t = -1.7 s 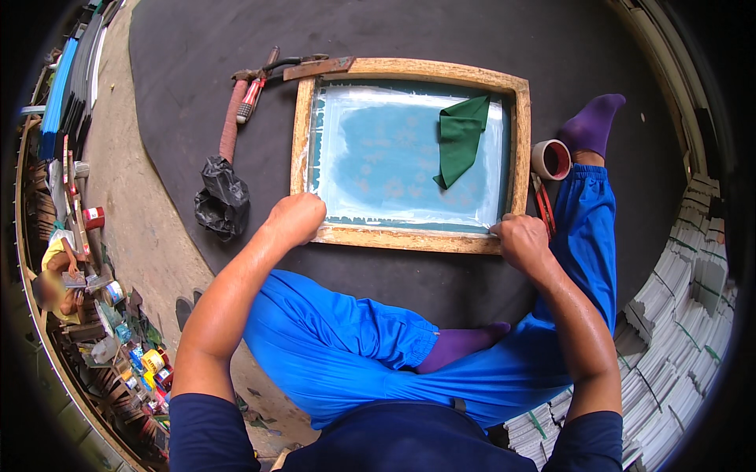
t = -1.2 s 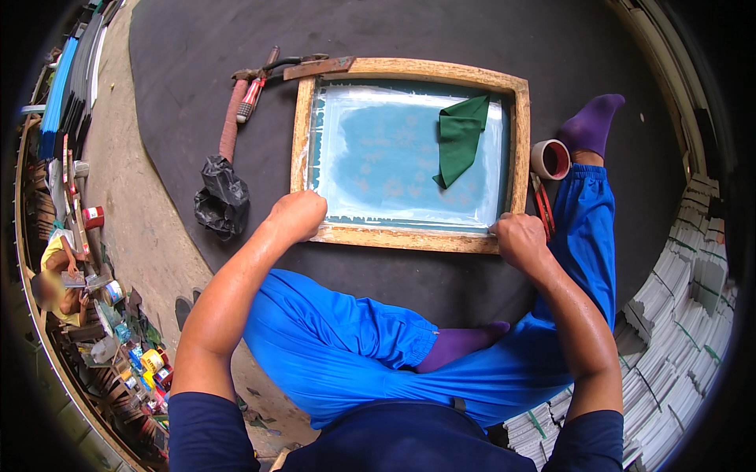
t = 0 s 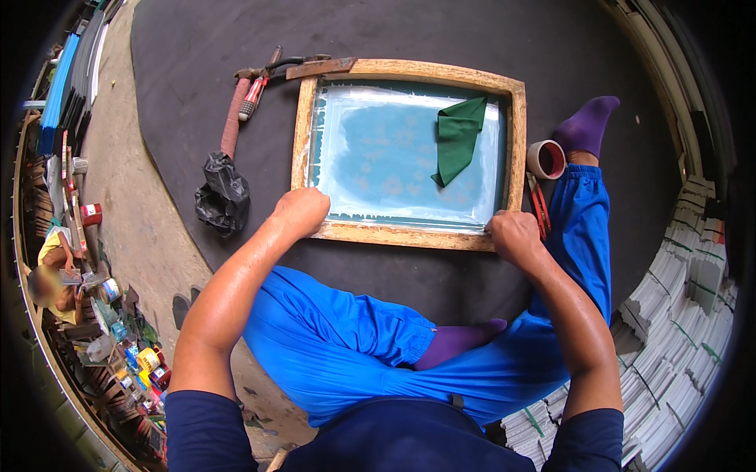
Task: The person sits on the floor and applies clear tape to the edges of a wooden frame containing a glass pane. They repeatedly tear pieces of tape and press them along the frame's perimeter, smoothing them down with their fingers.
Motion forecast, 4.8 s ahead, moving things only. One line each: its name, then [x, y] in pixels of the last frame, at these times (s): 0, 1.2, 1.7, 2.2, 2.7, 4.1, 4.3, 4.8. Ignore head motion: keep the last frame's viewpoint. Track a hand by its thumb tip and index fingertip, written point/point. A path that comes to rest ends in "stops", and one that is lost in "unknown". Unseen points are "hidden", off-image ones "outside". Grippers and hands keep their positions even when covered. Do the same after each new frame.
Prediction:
strip of clear tape: [405, 229] [407, 226] [407, 227] [408, 228] [413, 225] [384, 226] [390, 231] [400, 230]
right hand: [498, 231]/[500, 232] [500, 227]/[498, 223] [500, 228]/[499, 226] [504, 225]/[503, 226] [488, 221]/[484, 222] [411, 214]/[418, 216] [382, 211]/[391, 214] [337, 210]/[347, 212]

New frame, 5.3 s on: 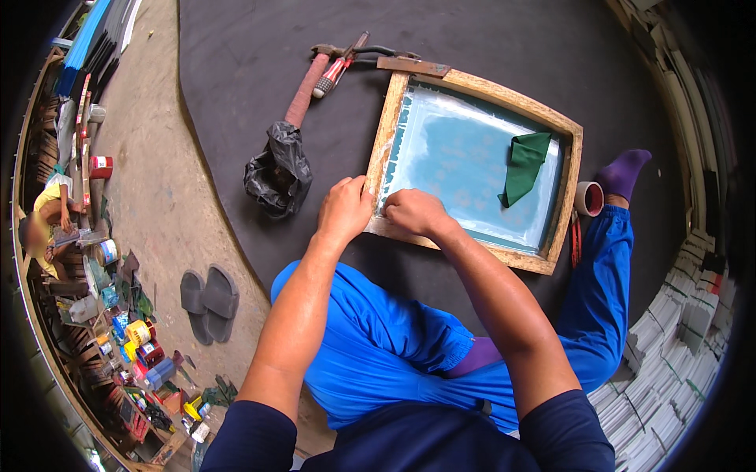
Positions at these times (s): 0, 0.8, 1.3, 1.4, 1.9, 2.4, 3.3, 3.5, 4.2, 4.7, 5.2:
left hand: [369, 189]/[364, 181] [368, 188]/[364, 182] [370, 189]/[363, 177] [371, 188]/[360, 171] [399, 198]/[392, 179] [507, 273]/[506, 244] [528, 274]/[526, 250] [527, 271]/[526, 251] [514, 265]/[516, 249] [483, 259]/[487, 241] [403, 242]/[395, 216]
right hand: [391, 209]/[390, 213] [387, 227]/[385, 218] [393, 239]/[406, 222] [408, 238]/[423, 226] [497, 229]/[509, 245] [542, 220]/[545, 225] [563, 258]/[557, 248] [558, 258]/[553, 247] [532, 254]/[534, 246] [518, 258]/[522, 245] [490, 255]/[500, 233]

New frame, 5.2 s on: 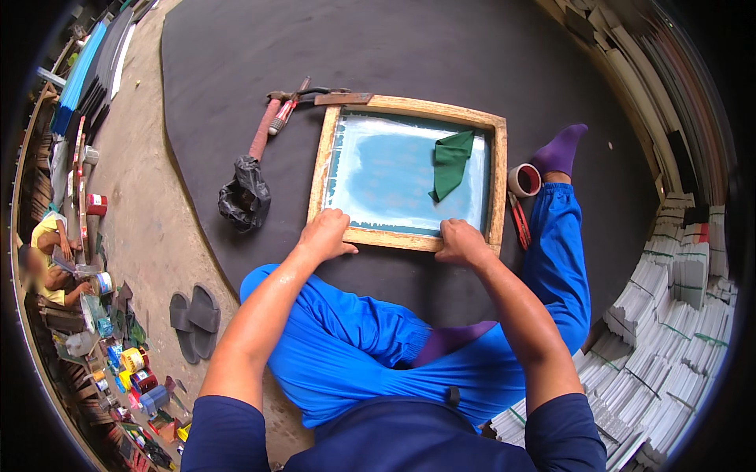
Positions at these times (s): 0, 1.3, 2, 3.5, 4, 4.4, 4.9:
left hand: [355, 250]/[345, 228] [325, 214]/[317, 196] [325, 213]/[317, 196] [336, 215]/[320, 189] [355, 248]/[353, 228] stops
right hand: [440, 253]/[447, 232] [340, 238]/[343, 215] [328, 245]/[335, 220] [444, 226]/[459, 238] [427, 232]/[444, 237] [442, 236]/[464, 240] [436, 225]/[437, 220]

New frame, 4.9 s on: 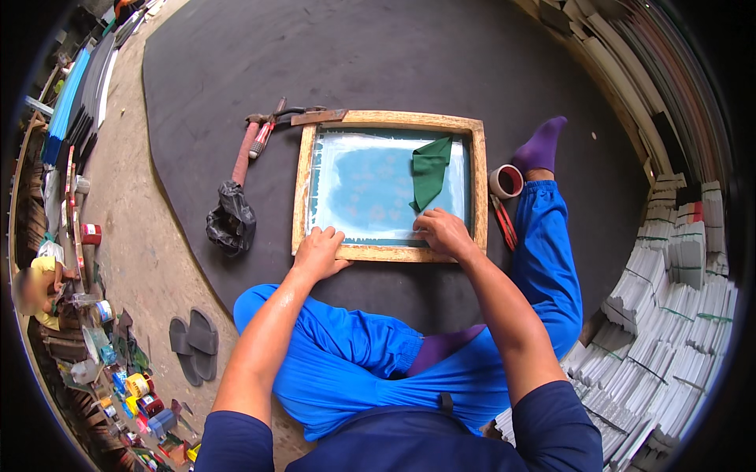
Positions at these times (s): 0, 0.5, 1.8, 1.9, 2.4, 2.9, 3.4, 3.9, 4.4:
roll of clear tape with red core: [506, 182] [506, 182] [499, 176] [495, 173] [506, 190] [443, 251] [437, 254] [435, 252] [488, 258]
strip of clear tape: hidden hidden hidden hidden hidden hidden [404, 227] [390, 230] [389, 248]
left hand: [346, 264]/[338, 240] [344, 264]/[337, 241] [345, 263]/[330, 241] [344, 263]/[331, 243] [398, 242]/[385, 217] [440, 238]/[435, 219] [411, 226]/[406, 218] [369, 227]/[367, 227] [305, 226]/[305, 228]
right hand: [421, 234]/[421, 230] [421, 233]/[422, 232] [487, 183]/[496, 170] [483, 176]/[491, 170] [513, 179]/[511, 180] [443, 218]/[443, 214] [415, 266]/[453, 233] [446, 257]/[440, 234] [495, 266]/[497, 246]

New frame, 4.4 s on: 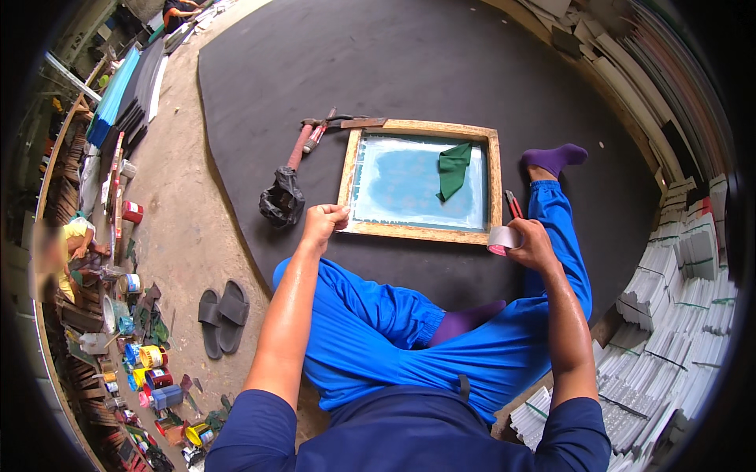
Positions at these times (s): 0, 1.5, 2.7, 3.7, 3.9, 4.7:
roll of clear tape with red core: [503, 240] [519, 236] stops
red utility knife: [515, 209] [515, 209] [515, 209] [516, 199] [524, 173] [495, 238]
left hand: [348, 207]/[348, 210] [348, 226]/[345, 225] stops
right hand: [510, 248]/[511, 230] [502, 248]/[510, 230] [485, 253]/[495, 229] [516, 195]/[520, 194] [518, 181]/[524, 179] [492, 242]/[497, 246]

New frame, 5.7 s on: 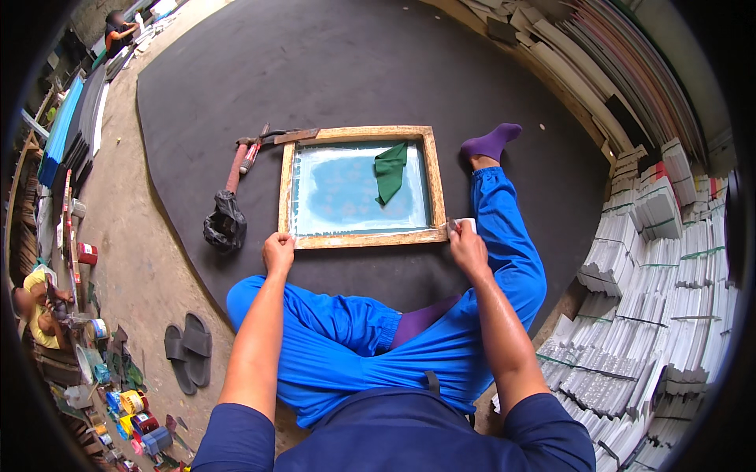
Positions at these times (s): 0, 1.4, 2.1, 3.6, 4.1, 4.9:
red utility knife: [454, 230] [459, 202] stops
strip of clear tape: [370, 232] [359, 142] [294, 201] [370, 228] [364, 238] [360, 231]
left hand: [292, 237]/[288, 238] [311, 126]/[298, 120] [200, 121]/[191, 123] [294, 212]/[292, 214] [289, 227]/[287, 227] [280, 221]/[281, 221]
right hand: [449, 234]/[458, 227] [383, 193]/[385, 162] [373, 244]/[373, 241] [449, 222]/[451, 223] [438, 226]/[442, 227] [439, 214]/[441, 214]

